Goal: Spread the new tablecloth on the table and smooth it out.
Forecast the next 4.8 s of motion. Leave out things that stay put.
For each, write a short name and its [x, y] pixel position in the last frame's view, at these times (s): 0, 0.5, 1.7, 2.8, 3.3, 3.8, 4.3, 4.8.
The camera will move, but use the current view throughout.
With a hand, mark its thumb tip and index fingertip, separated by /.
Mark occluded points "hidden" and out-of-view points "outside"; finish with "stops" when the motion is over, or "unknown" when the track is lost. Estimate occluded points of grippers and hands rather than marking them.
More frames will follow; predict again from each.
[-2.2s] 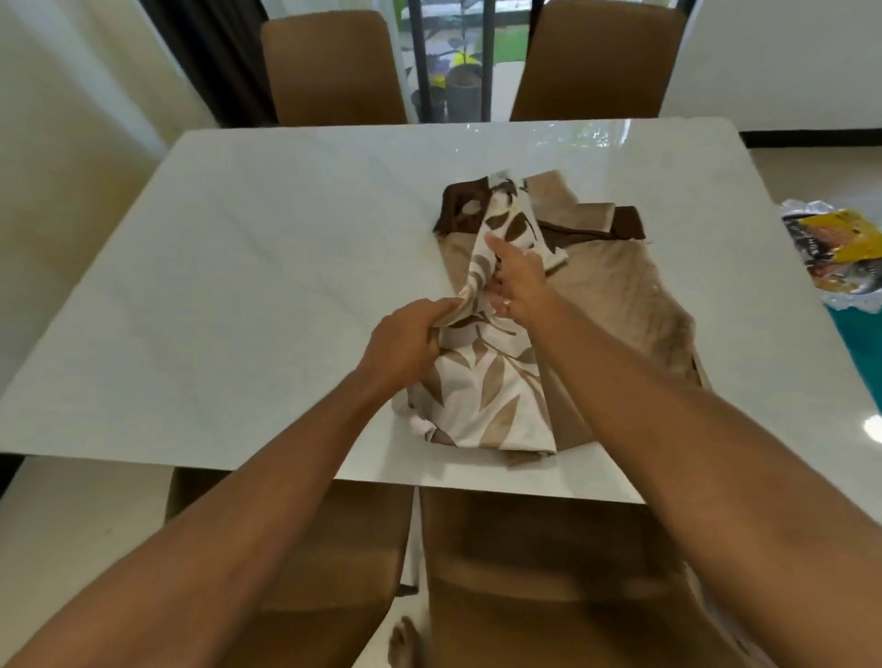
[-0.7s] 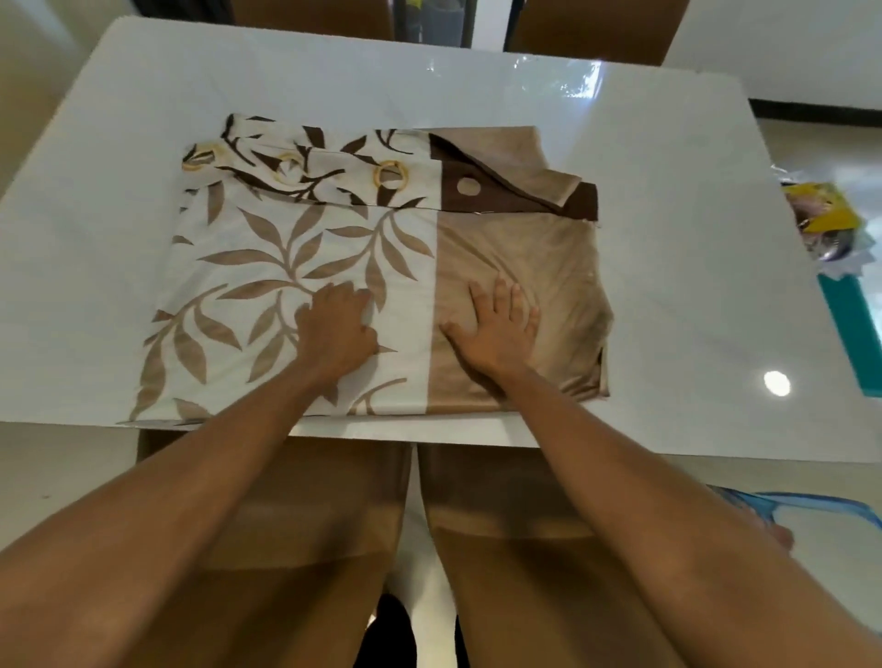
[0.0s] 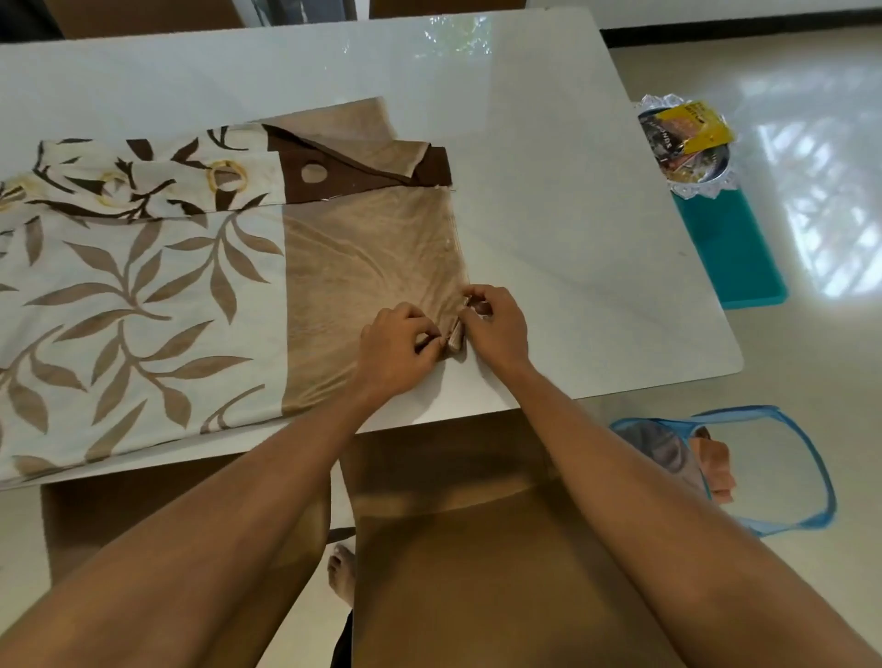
brown and white leaf-patterned tablecloth: [234, 282] [226, 288] [147, 295] [112, 299] [226, 269] [252, 264] [217, 259] [154, 282]
left hand: [437, 339]/[435, 338] [443, 351]/[425, 322] outside [120, 344]/[117, 305] [223, 315]/[209, 279] [244, 314]/[224, 278] [281, 289]/[246, 274] [237, 286]/[214, 257]
right hand: [463, 310]/[463, 291] [466, 308]/[468, 282] [54, 146]/[77, 147] [222, 310]/[233, 281] [373, 245]/[378, 225] [374, 263]/[405, 233] [248, 175]/[291, 145] [219, 207]/[237, 198]

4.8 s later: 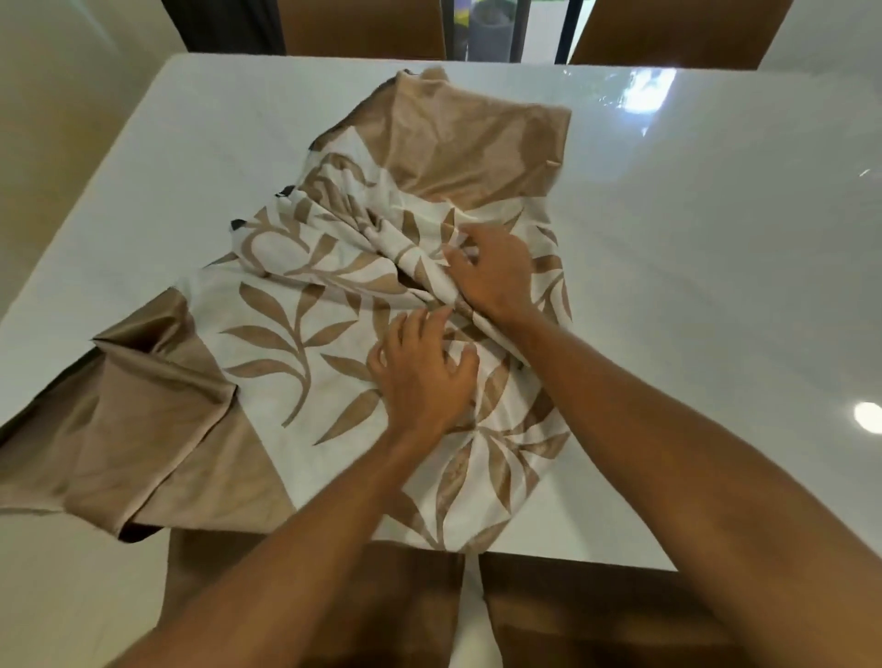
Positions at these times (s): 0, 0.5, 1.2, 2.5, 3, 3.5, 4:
brown and white leaf-patterned tablecloth: [372, 317] [400, 286] [454, 261] [394, 344] [321, 399] [388, 342] [483, 339]
left hand: [472, 344]/[447, 304] [507, 313]/[493, 270] [544, 247]/[523, 216] [173, 525]/[165, 529] [282, 560]/[280, 576] [379, 517]/[374, 461] [449, 457]/[400, 404]
right hand: [451, 247]/[461, 237] [492, 196]/[510, 167] [558, 242]/[565, 227] [264, 560]/[293, 477] [244, 491]/[255, 525] [531, 471]/[500, 410] [787, 425]/[788, 378]

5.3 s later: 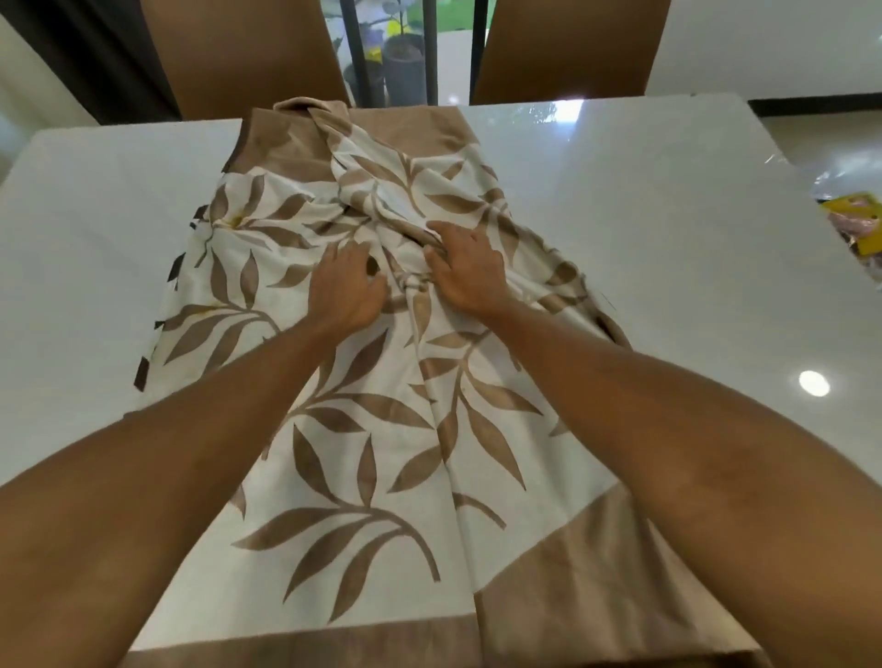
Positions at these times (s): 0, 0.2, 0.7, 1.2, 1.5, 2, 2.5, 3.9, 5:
brown and white leaf-patterned tablecloth: [407, 344] [403, 330] [434, 337] [438, 345] [438, 340] [446, 319] [447, 319] [457, 352] [483, 413]
left hand: [379, 272]/[368, 266] [380, 243]/[368, 230] [375, 243]/[350, 225] [385, 222]/[365, 211] [414, 196]/[393, 180] [381, 176]/[355, 162] [420, 197]/[414, 191] [431, 373]/[407, 326] [481, 596]/[451, 525]
right hand: [432, 249]/[435, 228] [421, 235]/[430, 218] [530, 227]/[551, 208] [495, 215]/[496, 198] [459, 184]/[479, 167] [567, 173]/[598, 157] [572, 184]/[603, 170] [542, 374]/[552, 331] [563, 599]/[558, 534]

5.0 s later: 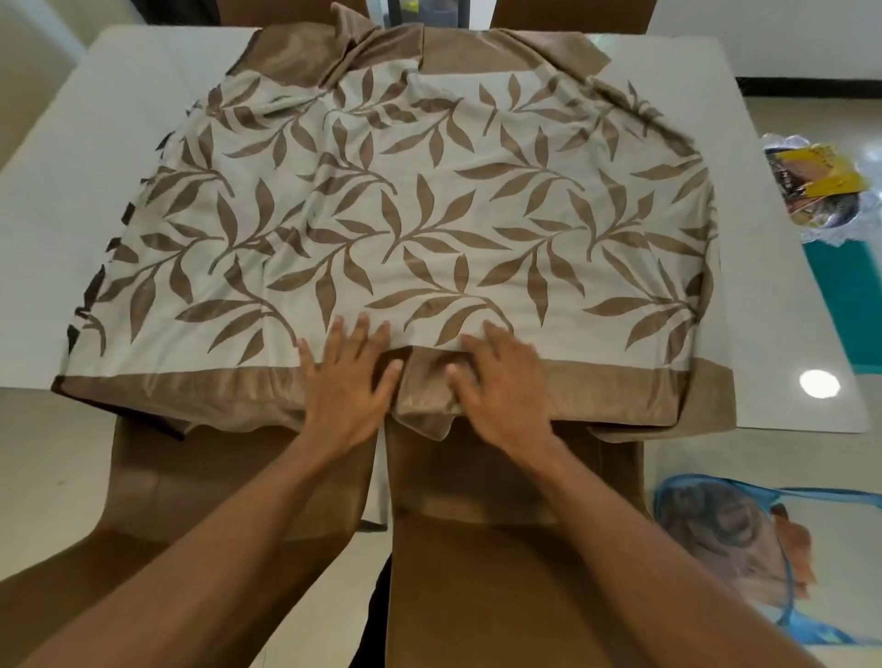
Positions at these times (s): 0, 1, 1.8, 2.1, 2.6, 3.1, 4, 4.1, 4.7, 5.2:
brown and white leaf-patterned tablecloth: [413, 227] [384, 235] [291, 230] [226, 235] [190, 230] [150, 225] [107, 181] [112, 170] [130, 194] [61, 141]
left hand: [397, 360]/[386, 320] [265, 378]/[254, 359] [107, 366]/[96, 322] [37, 382]/[27, 335] outside outside outside/[4, 235] outside/[16, 192] [105, 127]/[146, 118] [53, 112]/[99, 103]
right hand: [454, 366]/[465, 338] [410, 383]/[421, 350] [199, 396]/[230, 350] [107, 337]/[140, 302] [58, 322]/[103, 279] outside/[33, 286] [83, 181]/[146, 174] [75, 174]/[133, 161] [13, 150]/[71, 138] [41, 114]/[74, 121]

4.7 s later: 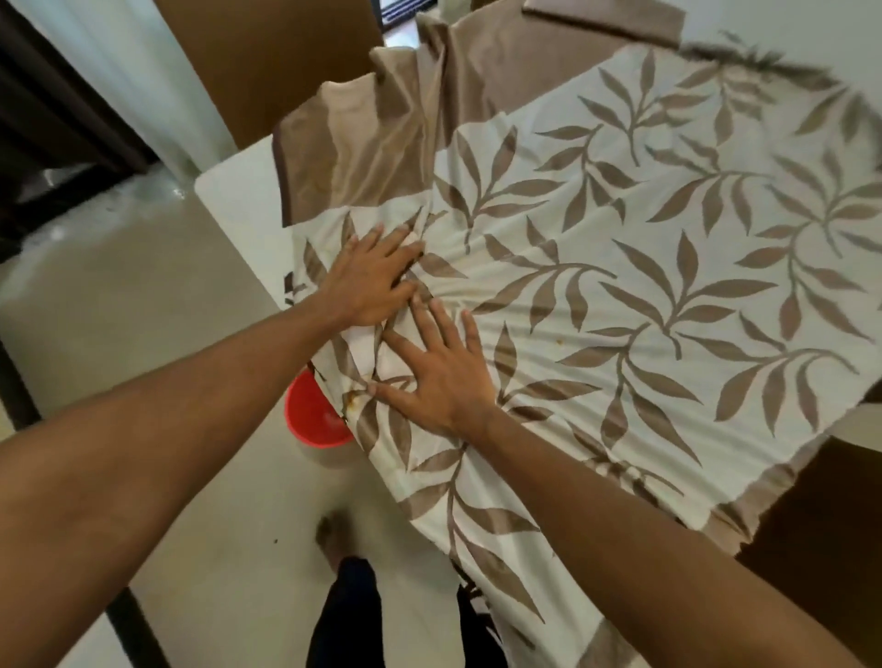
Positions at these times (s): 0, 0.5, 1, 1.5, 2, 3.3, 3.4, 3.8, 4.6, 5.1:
brown and white leaf-patterned tablecloth: [620, 303] [530, 304] [491, 264] [503, 257] [434, 255] [529, 203] [543, 192] [548, 175] [528, 183] [538, 230]
left hand: [412, 281]/[417, 243] [315, 315]/[315, 273] [276, 241]/[278, 236] [256, 215]/[256, 206] [238, 183]/[249, 170] [502, 32]/[509, 19] [518, 20]/[524, 1] outside [571, 17]/outside [657, 76]/[668, 63]
right hand: [372, 381]/[385, 322] [349, 319]/[373, 301] [322, 228]/[361, 202] [250, 262]/[290, 230] [302, 191]/[335, 178] [491, 61]/[520, 58] [496, 56]/[526, 56] [502, 52]/[535, 55] [587, 24]/[617, 16] [644, 94]/[676, 78]

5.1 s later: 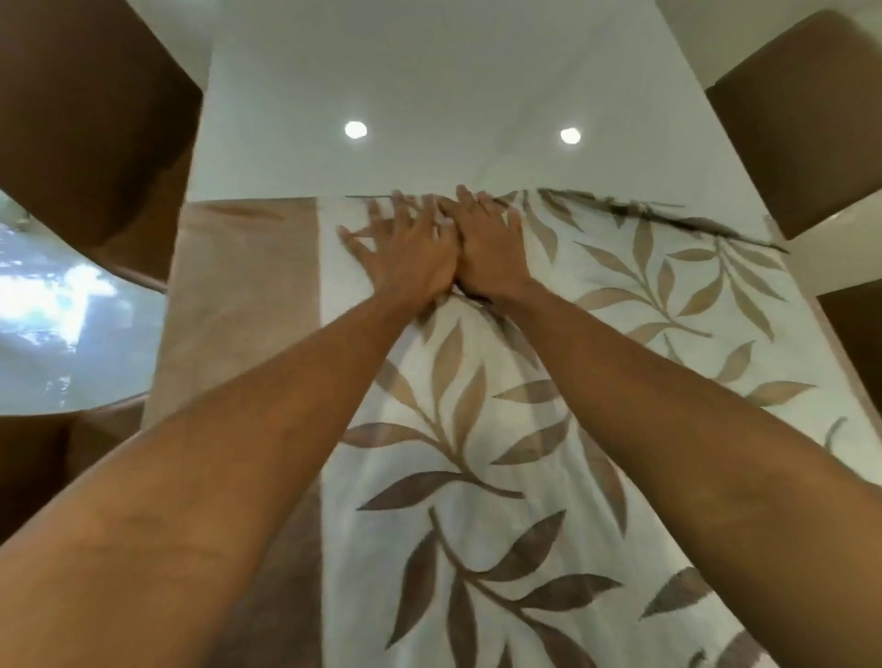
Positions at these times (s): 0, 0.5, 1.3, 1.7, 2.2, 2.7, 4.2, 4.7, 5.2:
brown and white leaf-patterned tablecloth: [496, 455] [560, 434] [596, 432] [618, 486] [676, 605] outside outside outside outside
left hand: [448, 225]/[430, 196] [460, 223]/[429, 191] [668, 248]/[628, 212] [636, 415]/[621, 388] outside outside outside outside outside
right hand: [439, 239]/[444, 198] [667, 253]/[661, 228] [730, 229]/[730, 201] [661, 346]/[658, 308] outside outside outside outside unknown

